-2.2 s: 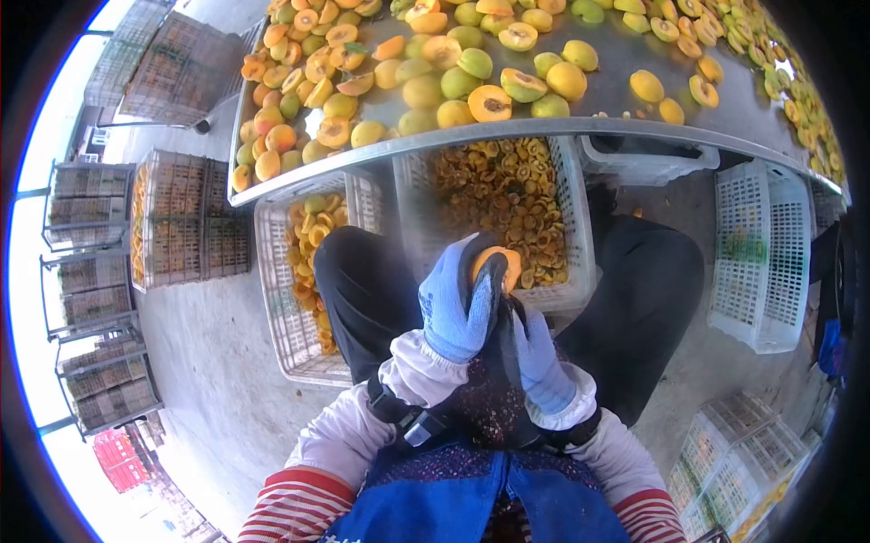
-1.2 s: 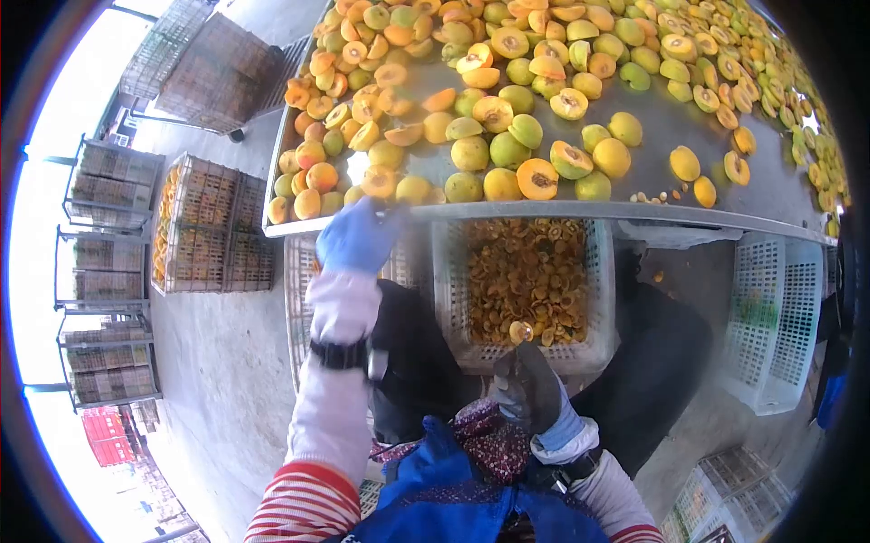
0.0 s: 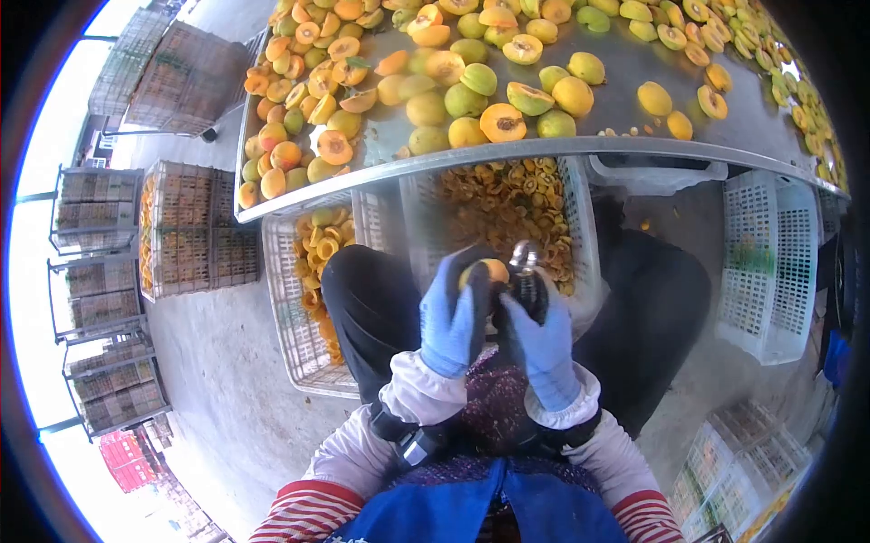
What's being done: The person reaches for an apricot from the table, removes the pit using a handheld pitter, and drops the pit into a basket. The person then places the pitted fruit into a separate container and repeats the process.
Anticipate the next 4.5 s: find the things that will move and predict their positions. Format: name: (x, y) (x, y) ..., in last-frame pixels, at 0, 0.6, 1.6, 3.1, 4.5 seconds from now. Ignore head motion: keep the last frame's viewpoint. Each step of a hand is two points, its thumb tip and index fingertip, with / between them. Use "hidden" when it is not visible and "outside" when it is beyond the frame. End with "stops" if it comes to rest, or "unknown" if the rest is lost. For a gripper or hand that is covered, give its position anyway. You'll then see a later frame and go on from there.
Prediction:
metal handheld pitter: (523, 266) (492, 309) (491, 322) (485, 304) (490, 251)
yellow apricot half: (484, 276) (489, 293) (477, 295) hidden hidden
orange apricot half: (334, 148) (334, 148) (334, 148) (484, 279) hidden
yellow apricot half: (344, 124) (344, 124) (344, 124) (344, 124) (385, 151)
left hand: (472, 269)/(473, 250) (463, 285)/(478, 264) (453, 275)/(478, 274) (476, 266)/(482, 251) (372, 138)/(383, 131)
right hand: (507, 293)/(513, 278) (496, 348)/(508, 314) (511, 315)/(489, 353) (485, 329)/(484, 314) (495, 266)/(467, 289)

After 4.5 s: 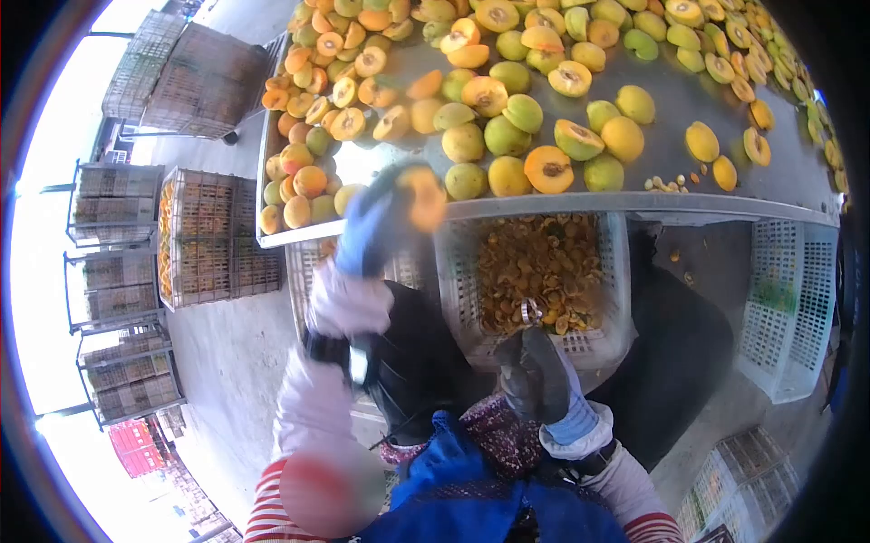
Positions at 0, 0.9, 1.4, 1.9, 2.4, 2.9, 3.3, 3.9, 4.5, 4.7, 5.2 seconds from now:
metal handheld pitter: (530, 318) (551, 366) (519, 377) (520, 381) (527, 403) (525, 339) (540, 324) (523, 354) (519, 390) (533, 387) (517, 333)
yellow apricot half: (421, 198) (510, 366) (519, 372) (524, 371) (529, 368) hidden hidden hidden hidden hidden hidden
yellow-orange apricot half: (391, 124) (391, 124) (391, 124) (391, 124) (391, 124) (391, 124) (444, 165) (519, 344) (530, 358) (506, 353) hidden
yellow-orange apricot half: (348, 125) (348, 125) (348, 125) (348, 125) (348, 125) (348, 125) (348, 125) (348, 125) (348, 125) (348, 125) (376, 123)
left hand: (408, 187)/(419, 173) (518, 355)/(522, 338) (500, 357)/(510, 335) (518, 354)/(519, 337) (508, 349)/(527, 350) (345, 177)/(329, 171) (460, 178)/(447, 148) (499, 330)/(509, 317) (527, 353)/(536, 335) (473, 333)/(493, 320) (377, 132)/(345, 136)
right hand: (534, 335)/(504, 355) (528, 385)/(544, 367) (520, 407)/(535, 378) (518, 403)/(522, 383) (543, 387)/(530, 435) (535, 347)/(510, 376) (551, 338)/(517, 368) (524, 383)/(525, 361) (536, 387)/(514, 425) (547, 380)/(535, 426) (527, 339)/(503, 366)

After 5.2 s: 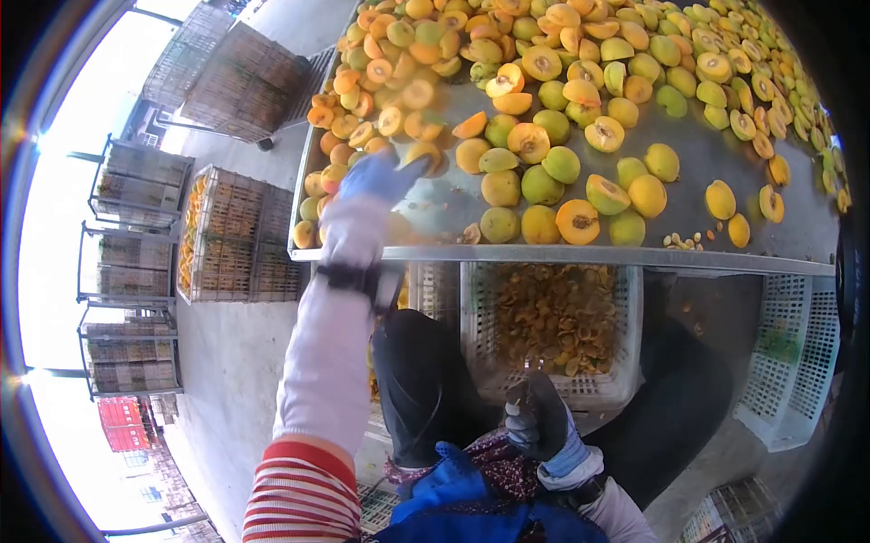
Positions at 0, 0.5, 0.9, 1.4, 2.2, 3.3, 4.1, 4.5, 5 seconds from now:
metal handheld pitter: (533, 371) (542, 372) (539, 381) (548, 392) (542, 422) (531, 402) (533, 358) (558, 372) (560, 396)
yellow-orange apricot half: (423, 159) (529, 360) (547, 384) (551, 407) (553, 401) hidden hidden hidden hidden
large yellow apricot half: (391, 230) (391, 230) (391, 230) (391, 230) (391, 230) (391, 230) (495, 335) (519, 372) (527, 394)
left hand: (422, 168)/(390, 166) (507, 339)/(530, 317) (528, 360)/(537, 348) (535, 384)/(540, 365) (556, 384)/(565, 379) (360, 288)/(334, 279) (483, 357)/(489, 300) (517, 365)/(508, 343) (532, 395)/(529, 370)
right hand: (542, 377)/(517, 400) (545, 385)/(521, 401) (537, 407)/(531, 394) (539, 423)/(544, 403) (556, 412)/(547, 448) (546, 404)/(528, 436) (545, 369)/(515, 387) (540, 396)/(548, 383) (538, 411)/(555, 401)

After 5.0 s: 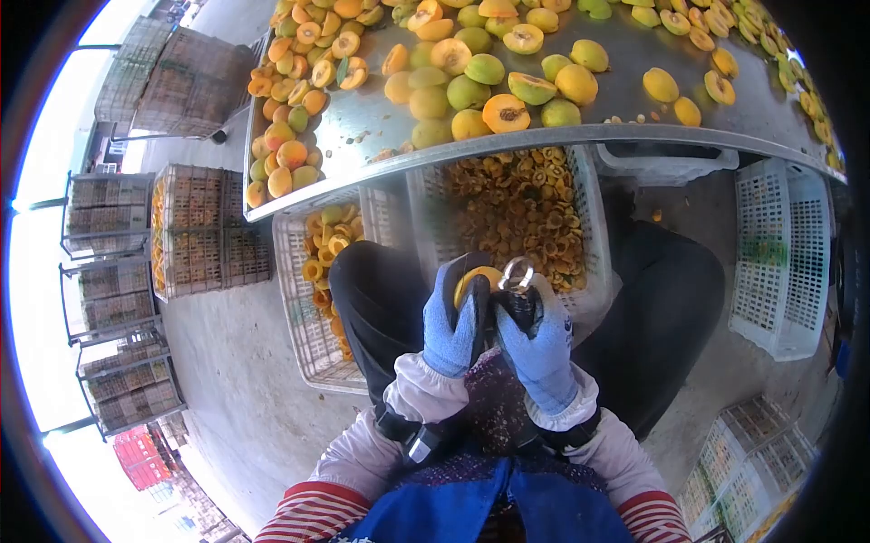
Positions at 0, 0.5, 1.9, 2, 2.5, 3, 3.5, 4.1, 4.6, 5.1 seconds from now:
metal handheld pitter: (517, 284) (527, 291) (494, 309) (496, 307) (491, 329) (489, 290) (511, 263) (564, 247) (502, 286) (504, 307)
large yellow apricot half: (478, 285) (468, 285) (489, 286) (493, 282) (500, 298) hidden hidden hidden hidden hidden
large orange apricot half: (506, 114) (506, 114) (506, 114) (506, 114) (506, 114) (506, 114) (504, 125) (520, 256) (494, 274) (501, 284)
green-skinned apricot half with pit: (531, 88) (531, 88) (531, 88) (531, 88) (531, 88) (531, 88) (524, 87) (475, 97) stops
green apricot half: (560, 114) (560, 114) (560, 114) (560, 114) (560, 114) (560, 114) (549, 109) (531, 109) stops
left hand: (482, 283)/(477, 260) (456, 272)/(464, 257) (484, 274)/(489, 263) (491, 273)/(497, 259) (495, 291)/(508, 275) (315, 249)/(296, 241) (534, 106)/(513, 72) (517, 293)/(509, 207) (480, 267)/(481, 253) (488, 271)/(492, 266)
right hand: (495, 304)/(512, 290) (496, 319)/(502, 303) (497, 332)/(490, 327) (503, 321)/(486, 338) (506, 315)/(500, 356) (504, 297)/(484, 332) (515, 270)/(494, 295) (530, 268)/(522, 257) (502, 325)/(514, 294) (504, 326)/(503, 315)

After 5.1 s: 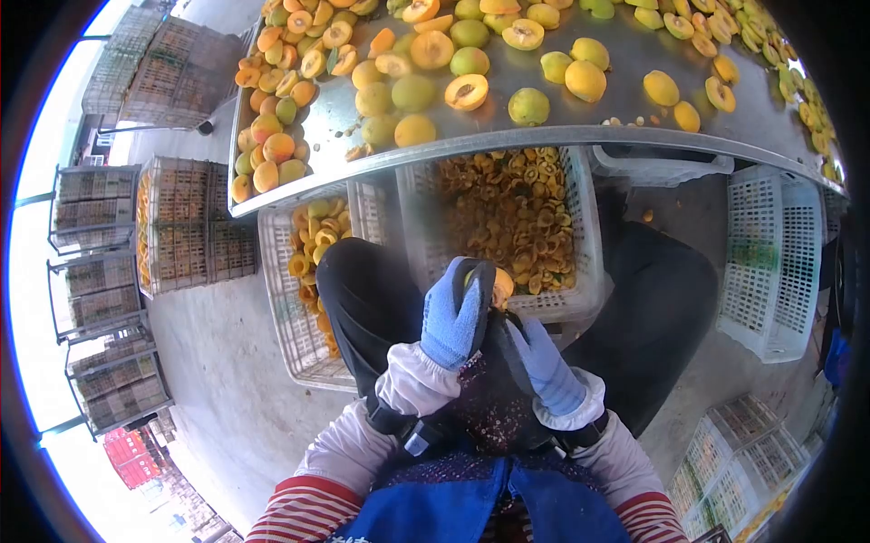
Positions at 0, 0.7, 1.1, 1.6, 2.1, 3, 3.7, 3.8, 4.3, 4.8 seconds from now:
metal handheld pitter: (498, 310) (495, 331) (477, 339) (504, 296) (504, 254) (478, 286) (488, 300) (489, 300) (485, 319) (481, 313)
large orange apricot half: (495, 286) (505, 297) (473, 281) hidden hidden hidden hidden hidden hidden hidden
yellow apricot half: (415, 132) (415, 132) (415, 132) (415, 132) (419, 121) (475, 271) (467, 293) (467, 291) (460, 296) (480, 304)
left hand: (483, 275)/(486, 268) (491, 282)/(512, 282) (453, 276)/(473, 273) (285, 242)/(270, 234) (436, 135)/(397, 116) (461, 277)/(476, 239) (486, 304)/(474, 268) (488, 304)/(476, 267) (457, 280)/(464, 271) (454, 291)/(471, 279)
right hand: (497, 330)/(496, 317) (510, 318)/(508, 363) (498, 329)/(484, 376) (517, 304)/(487, 333) (507, 282)/(479, 283) (500, 306)/(489, 302) (505, 321)/(478, 351) (500, 320)/(475, 346) (508, 319)/(482, 343) (482, 345)/(491, 319)

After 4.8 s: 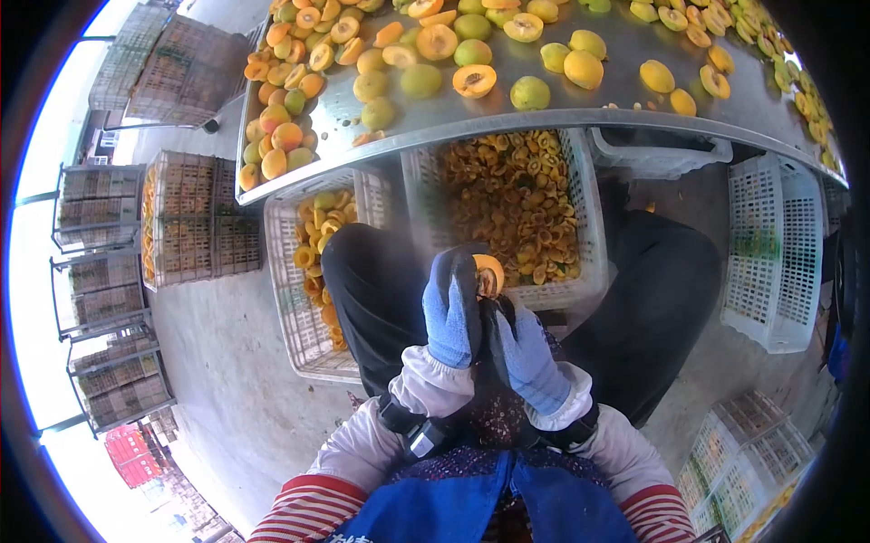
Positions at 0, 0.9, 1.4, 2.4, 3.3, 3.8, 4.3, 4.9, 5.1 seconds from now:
metal handheld pitter: (487, 289) (488, 313) (489, 278) (499, 254) (511, 282) (512, 291) (494, 313) (488, 296) (490, 296)
yellow-green apricot half: (378, 114) (378, 114) (378, 114) (487, 239) (521, 258) (514, 266) (508, 279) (423, 275) hidden
left hand: (460, 261)/(477, 253) (491, 262)/(505, 260) (314, 213)/(301, 209) (464, 224)/(487, 210) (504, 238)/(515, 233) (493, 252)/(506, 240) (502, 261)/(516, 260) (382, 258)/(402, 252) (297, 241)/(293, 234)
right hand: (488, 321)/(496, 295) (505, 298)/(487, 338) (503, 282)/(483, 317) (501, 281)/(495, 268) (507, 322)/(515, 289) (499, 327)/(507, 297) (512, 299)/(498, 341) (500, 300)/(490, 343) (504, 294)/(489, 335)

